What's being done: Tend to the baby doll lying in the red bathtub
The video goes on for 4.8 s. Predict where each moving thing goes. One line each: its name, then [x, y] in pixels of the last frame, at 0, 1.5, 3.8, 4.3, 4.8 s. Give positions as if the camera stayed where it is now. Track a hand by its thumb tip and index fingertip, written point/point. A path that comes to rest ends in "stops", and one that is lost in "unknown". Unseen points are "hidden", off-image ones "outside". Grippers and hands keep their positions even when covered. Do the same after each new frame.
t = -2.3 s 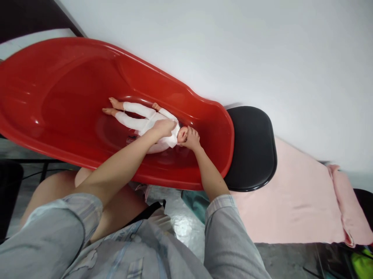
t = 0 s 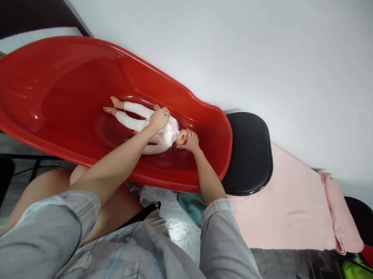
pale pink washcloth: hidden [165, 153] [154, 154] stops
right hand: [178, 147]/[186, 129] [178, 147]/[187, 129] [164, 172]/[167, 161] unknown

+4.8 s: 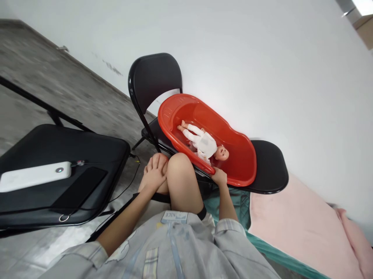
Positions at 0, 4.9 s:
pale pink washcloth: [203, 157] [188, 135]
left hand: [166, 171]/[163, 159] [186, 119]/[183, 115]
right hand: [210, 173]/[210, 170] [189, 132]/[186, 126]

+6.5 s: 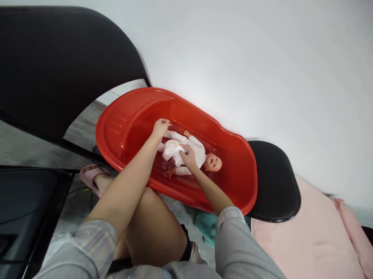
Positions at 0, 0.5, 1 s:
pale pink washcloth: [174, 151] [190, 146] [165, 149]
right hand: [180, 152]/[177, 146] [190, 150]/[193, 143] [165, 142]/[163, 137]

